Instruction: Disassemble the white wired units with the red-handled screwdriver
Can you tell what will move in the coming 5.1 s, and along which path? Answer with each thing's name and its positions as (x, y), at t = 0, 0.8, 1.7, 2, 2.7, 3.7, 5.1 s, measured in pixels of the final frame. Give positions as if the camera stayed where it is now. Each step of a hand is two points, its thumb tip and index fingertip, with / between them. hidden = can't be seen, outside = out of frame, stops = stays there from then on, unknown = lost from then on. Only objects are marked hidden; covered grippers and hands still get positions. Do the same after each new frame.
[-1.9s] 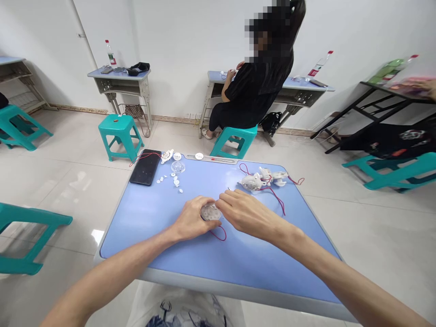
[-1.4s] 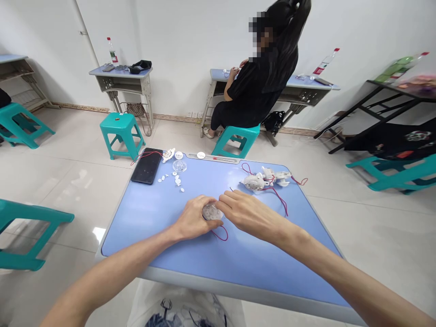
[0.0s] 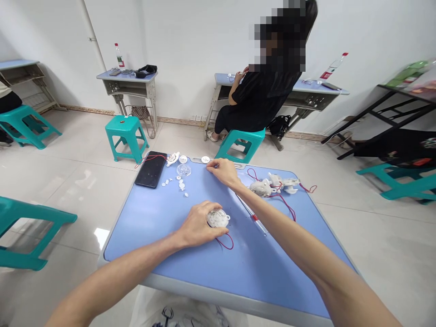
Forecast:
red-handled screwdriver: (254, 218) (254, 218) (254, 218) (254, 218) (282, 220) (242, 223) (238, 220)
right hand: (210, 168)/(206, 168) (210, 171)/(208, 167) (239, 194)/(236, 189) (256, 224)/(261, 216) (284, 221)/(284, 217) (247, 221)/(240, 223) (240, 217)/(237, 218)

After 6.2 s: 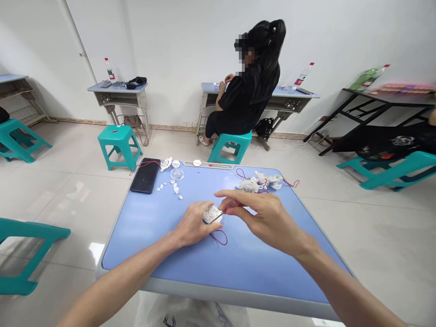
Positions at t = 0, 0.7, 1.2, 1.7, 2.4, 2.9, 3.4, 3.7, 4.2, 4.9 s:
red-handled screwdriver: (225, 212) (224, 213) (222, 212) (220, 215) (224, 214) (221, 215) (222, 214) (221, 214) (225, 215) (243, 208)
right hand: (229, 205)/(216, 197) (226, 205)/(223, 202) (231, 204)/(220, 203) (221, 212)/(212, 213) (228, 208)/(220, 195) (222, 212)/(217, 211) (231, 209)/(222, 205) (228, 212)/(216, 209) (234, 210)/(214, 204) (255, 221)/(238, 222)

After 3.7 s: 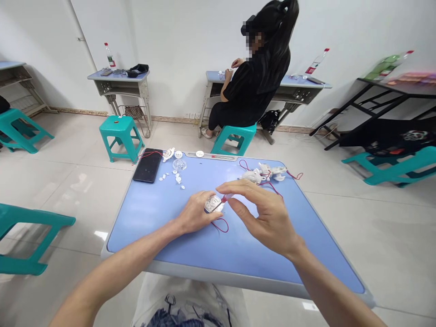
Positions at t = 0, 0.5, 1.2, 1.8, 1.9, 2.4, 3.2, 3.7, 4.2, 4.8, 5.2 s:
red-handled screwdriver: (224, 199) (228, 200) (243, 196) (238, 204) (238, 203) (233, 196) stops
right hand: (230, 198)/(219, 196) (236, 197)/(217, 190) (256, 209)/(239, 209) (245, 218)/(236, 221) (246, 218)/(238, 224) (230, 208)/(229, 211) (217, 209)/(218, 215) (220, 211)/(216, 216) (218, 209)/(218, 215) (217, 210)/(217, 215) (221, 205)/(218, 209)

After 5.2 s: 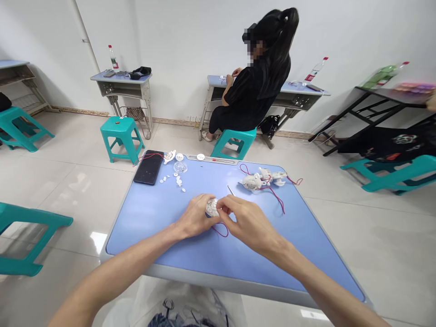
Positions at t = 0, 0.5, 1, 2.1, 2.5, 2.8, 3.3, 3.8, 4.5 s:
red-handled screwdriver: (232, 193) (232, 193) (232, 193) (232, 193) (242, 208) (246, 207) (258, 188) (258, 184) hidden
tiny dark screw: (217, 208) hidden hidden (197, 166) stops
right hand: (223, 208)/(219, 212) (205, 168)/(202, 170) (203, 169)/(201, 169) (227, 177)/(226, 174) (243, 215)/(247, 214) (250, 210)/(252, 212) (257, 193)/(270, 195) (259, 182)/(263, 177) (225, 185)/(225, 176)

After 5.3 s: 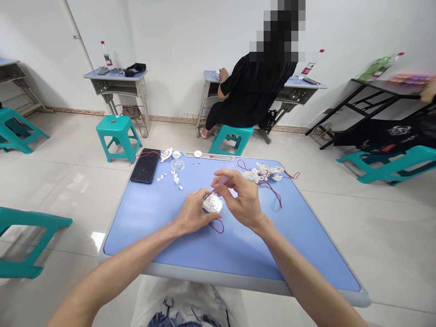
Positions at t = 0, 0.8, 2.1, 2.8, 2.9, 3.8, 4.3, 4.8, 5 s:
right hand: (218, 183)/(214, 177) (216, 181)/(218, 173) (214, 185)/(210, 178) (214, 183)/(216, 179) (216, 183)/(216, 178) (216, 182)/(219, 171) (223, 180)/(219, 171) (216, 182)/(219, 170) (217, 182)/(223, 172)

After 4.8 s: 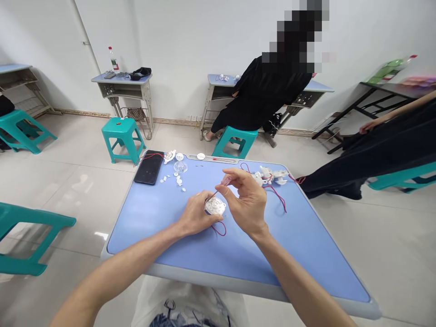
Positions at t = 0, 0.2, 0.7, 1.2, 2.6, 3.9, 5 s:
red-handled screwdriver: (221, 185) (220, 186) (218, 187) (222, 186) (223, 186) (237, 207) (236, 210)
right hand: (219, 184)/(222, 173) (220, 184)/(226, 175) (221, 186)/(220, 177) (226, 182)/(227, 172) (231, 185)/(224, 173) (251, 223)/(235, 224) (243, 224)/(234, 221)

